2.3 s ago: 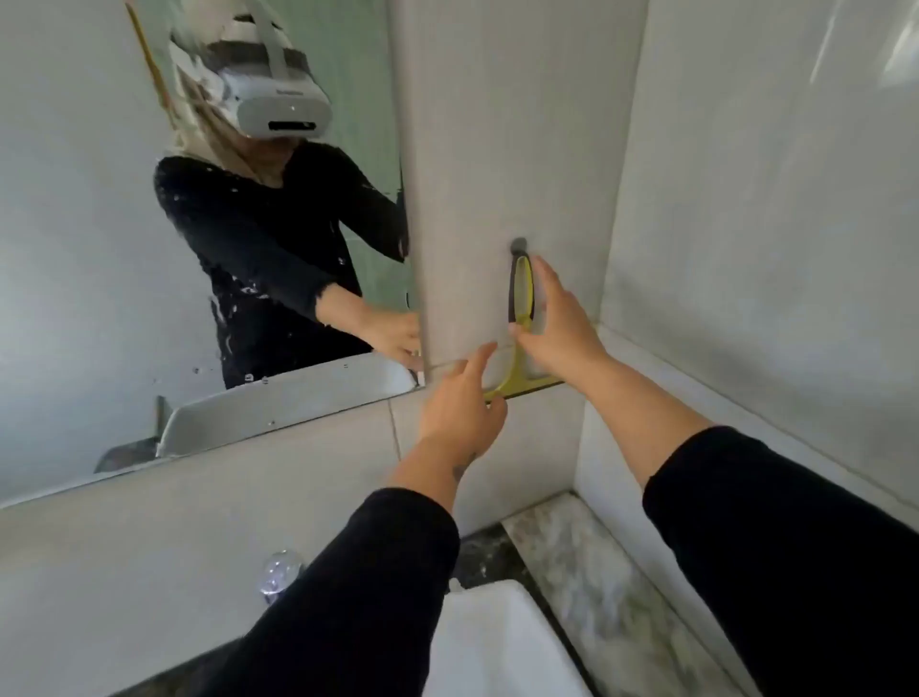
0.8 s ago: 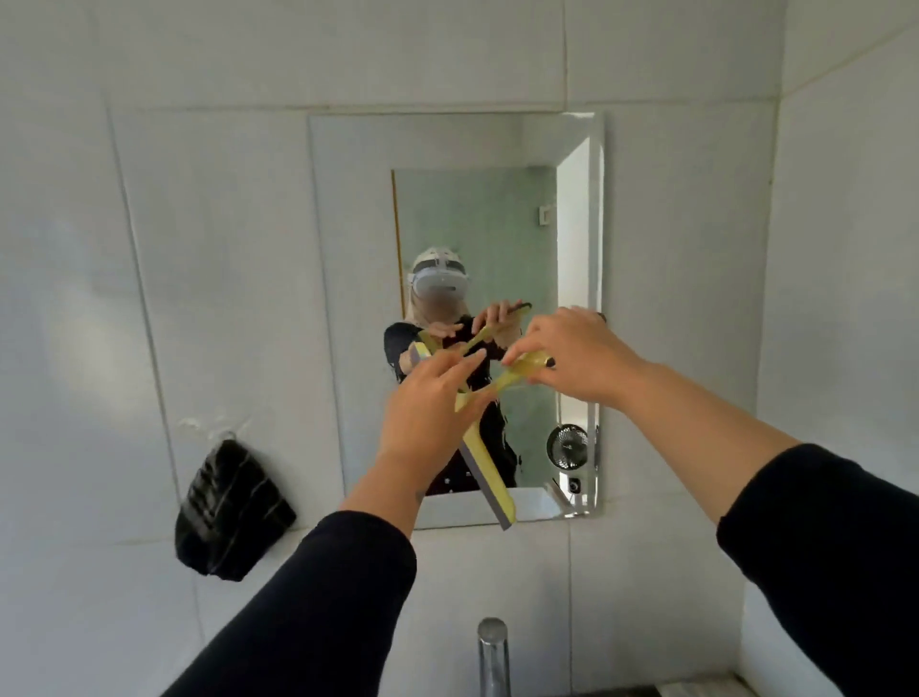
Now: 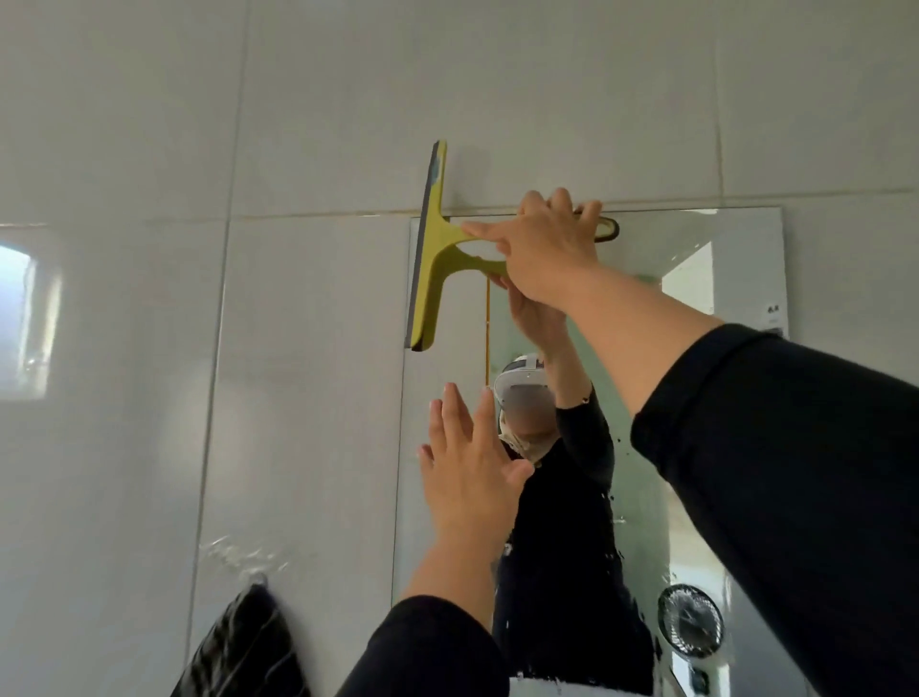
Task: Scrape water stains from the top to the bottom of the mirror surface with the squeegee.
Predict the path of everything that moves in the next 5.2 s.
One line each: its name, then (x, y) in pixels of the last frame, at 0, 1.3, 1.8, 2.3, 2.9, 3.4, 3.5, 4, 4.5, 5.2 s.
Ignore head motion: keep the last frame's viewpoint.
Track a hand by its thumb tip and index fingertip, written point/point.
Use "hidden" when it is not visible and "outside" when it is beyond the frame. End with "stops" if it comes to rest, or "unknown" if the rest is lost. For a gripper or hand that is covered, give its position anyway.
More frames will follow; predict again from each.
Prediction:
yellow squeegee: (459, 239) (546, 247) (668, 246) (743, 258) (736, 316) (633, 342) (605, 344) (521, 358) (498, 372) (632, 383)
left hand: (528, 451)/(485, 382) (563, 458)/(525, 392) (598, 478)/(556, 392) (602, 478)/(556, 393) (594, 477)/(551, 395) (518, 504)/(471, 427) (517, 505)/(471, 429) (508, 518)/(472, 428) (515, 512)/(465, 437) (572, 535)/(517, 446)
right hand: (516, 229)/(462, 201) (604, 243)/(557, 214) (744, 248)/(686, 220) (804, 277)/(768, 241) (728, 350)/(737, 308) (606, 372)/(640, 336) (579, 373)/(615, 337) (501, 392)/(528, 345) (517, 410)/(501, 359) (677, 414)/(637, 370)

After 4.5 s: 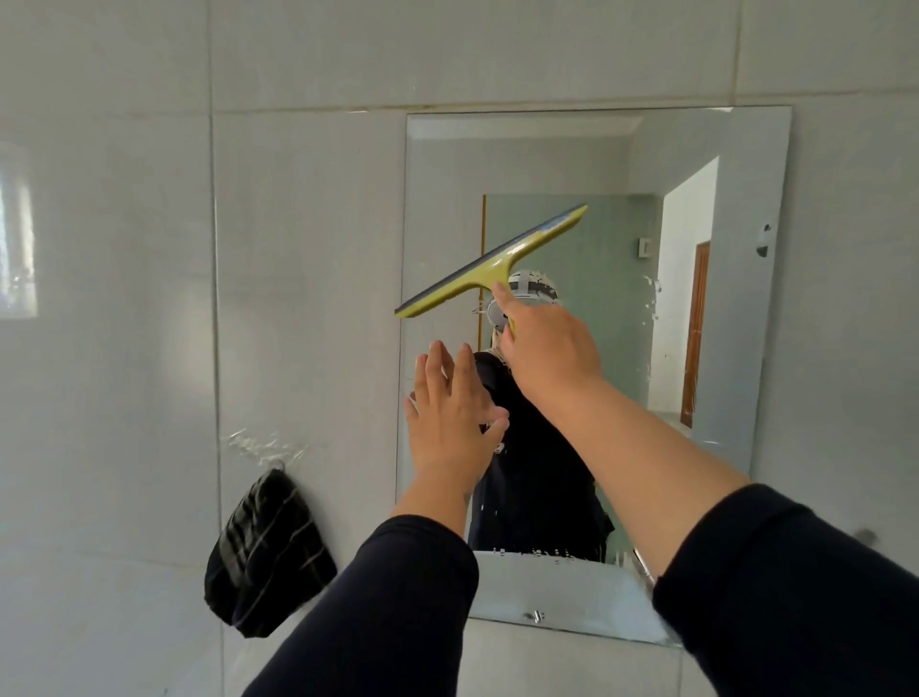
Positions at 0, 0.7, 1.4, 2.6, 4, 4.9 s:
yellow squeegee: (495, 277) (622, 287) (721, 355) (492, 400) (627, 443) (686, 497)
left hand: (507, 406)/(462, 340) (557, 425)/(511, 349) (573, 435)/(525, 359) (424, 459)/(393, 384) (509, 471)/(506, 392) (512, 478)/(509, 395)
right hand: (512, 313)/(498, 264) (662, 316)/(628, 275) (715, 402)/(711, 349) (474, 441)/(494, 394) (667, 499)/(634, 441) (696, 559)/(688, 496)

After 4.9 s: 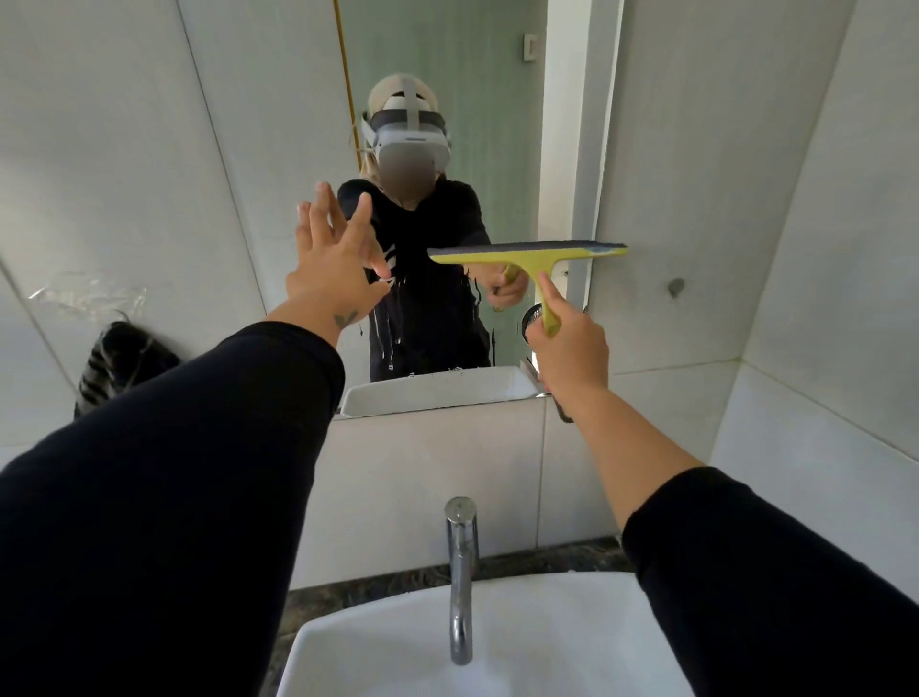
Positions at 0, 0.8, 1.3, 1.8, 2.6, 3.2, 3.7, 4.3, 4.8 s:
yellow squeegee: (538, 269) (467, 312) (399, 330) (345, 367) (439, 367) (513, 363) (527, 377) (541, 392) (566, 392)
left hand: (382, 282)/(365, 194) (315, 311)/(298, 242) (270, 325)/(252, 274) (314, 344)/(295, 285) (402, 388)/(386, 325) (447, 396)/(443, 329) (439, 399)/(443, 330) (445, 396)/(444, 330) (499, 411)/(506, 342)
right hand: (546, 319)/(541, 269) (446, 365)/(470, 313) (390, 383)/(404, 334) (379, 416)/(350, 362) (499, 389)/(445, 360) (546, 397)/(517, 358) (541, 418)/(530, 376) (566, 432)/(546, 391) (600, 426)/(574, 387)

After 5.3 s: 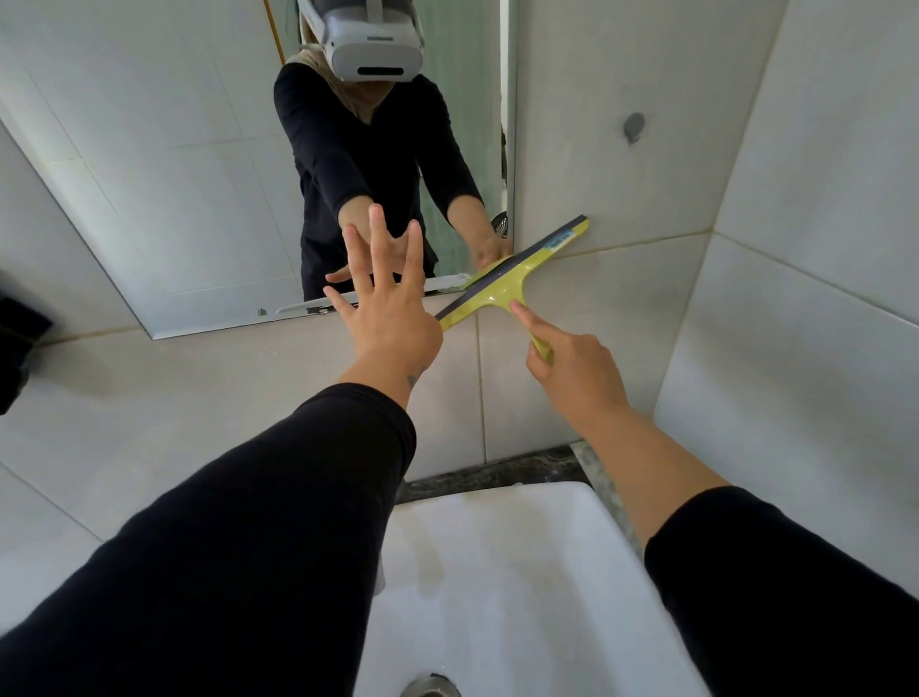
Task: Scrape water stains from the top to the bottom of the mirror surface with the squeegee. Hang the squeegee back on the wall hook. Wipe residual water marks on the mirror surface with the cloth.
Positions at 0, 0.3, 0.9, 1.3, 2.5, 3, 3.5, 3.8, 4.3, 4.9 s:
yellow squeegee: (510, 293) (529, 307) (588, 366) (570, 332) (624, 253) (622, 243) (622, 243) (622, 243) hidden hidden
black striped cloth: (17, 345) (17, 345) (17, 345) (17, 345) (17, 345) (17, 345) (17, 345) (17, 345) outside outside
left hand: (417, 313)/(413, 216) (420, 310)/(417, 216) (560, 291)/(576, 227) (513, 277)/(492, 251) (558, 335)/(553, 300) (480, 312)/(489, 303) (62, 338)/(88, 315) outside outside outside
right hand: (535, 342)/(516, 291) (558, 353)/(539, 297) (646, 389)/(615, 344) (697, 251)/(719, 218) (607, 175)/(638, 133) (528, 256)/(535, 198) (178, 306)/(193, 269) outside outside outside

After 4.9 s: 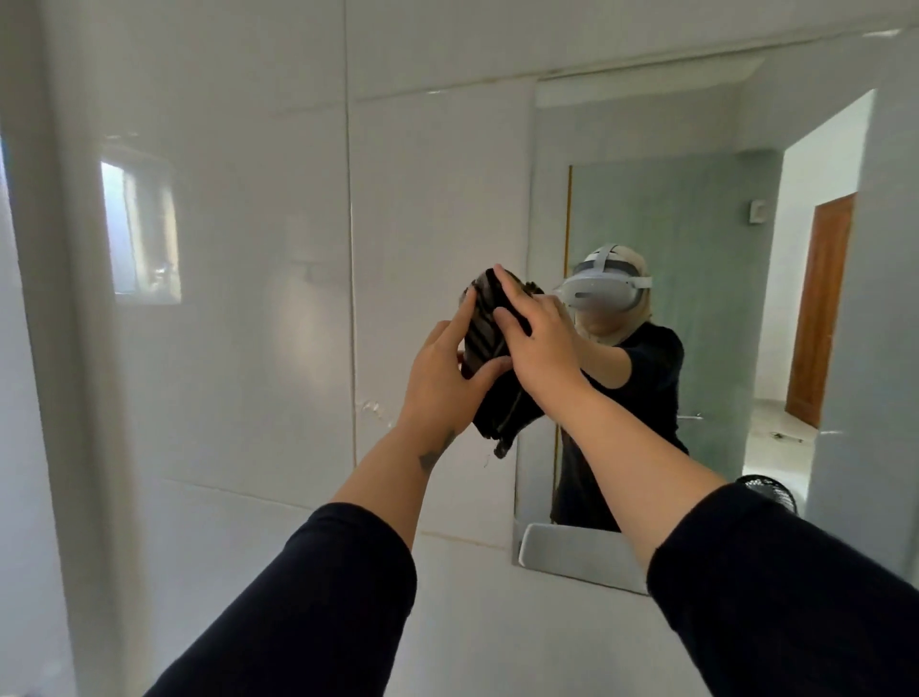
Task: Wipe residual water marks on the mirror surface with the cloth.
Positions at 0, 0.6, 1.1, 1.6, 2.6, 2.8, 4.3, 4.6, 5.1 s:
black striped cloth: (503, 359) (611, 127) (592, 135) (661, 131) outside outside (744, 264) (871, 263) (872, 337)
left hand: (504, 351)/(472, 281) (608, 310)/(558, 236) (603, 331)/(549, 247) (605, 331)/(558, 242) (669, 331)/(611, 231) (670, 332)/(611, 232) (629, 362)/(594, 286) (674, 372)/(639, 289) (680, 380)/(642, 295)
right hand: (502, 305)/(497, 261) (591, 90)/(583, 16) (531, 114)/(543, 54) (610, 101)/(634, 45) outside outside (704, 244)/(726, 195) (843, 229)/(887, 182) (864, 302)/(917, 272)

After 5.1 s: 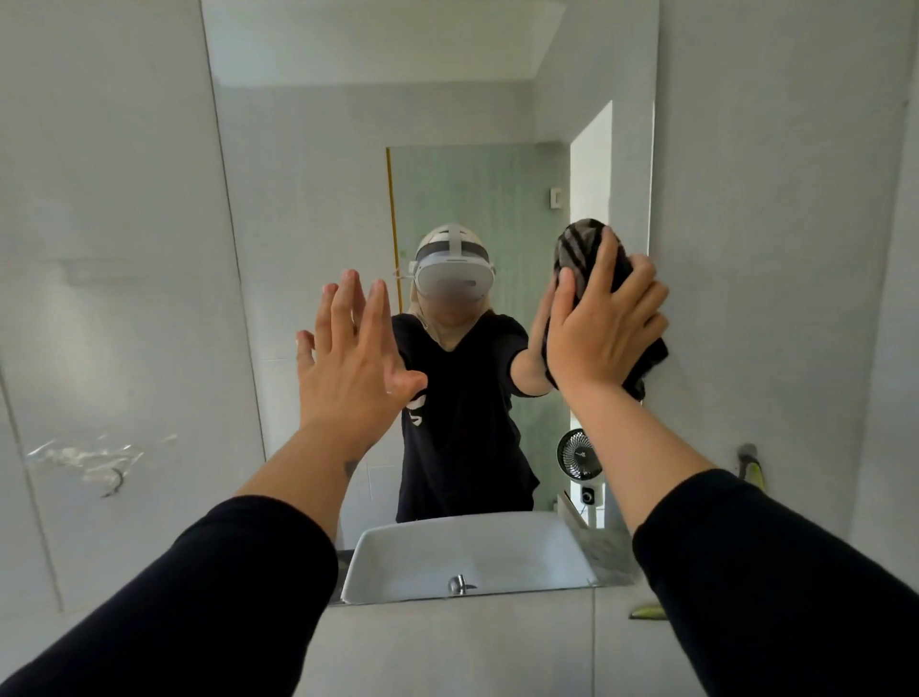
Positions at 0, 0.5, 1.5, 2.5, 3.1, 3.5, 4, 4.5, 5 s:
black striped cloth: (603, 305) (431, 309) (501, 388) (512, 447) (347, 500) (446, 525) (622, 539) (558, 585) (373, 605)
left hand: (427, 368)/(373, 277) (324, 389)/(266, 299) (409, 457)/(362, 364) (393, 480)/(360, 396) (269, 572)/(211, 498) (357, 587)/(314, 505) (464, 590)/(428, 518) (433, 603)/(409, 532) (286, 642)/(246, 574)
right hand: (572, 271)/(609, 241) (375, 285)/(397, 236) (452, 374)/(464, 320) (471, 423)/(502, 382) (285, 517)/(270, 466) (398, 520)/(400, 470) (591, 521)/(622, 482) (523, 563)/(552, 529) (317, 613)/(321, 561)

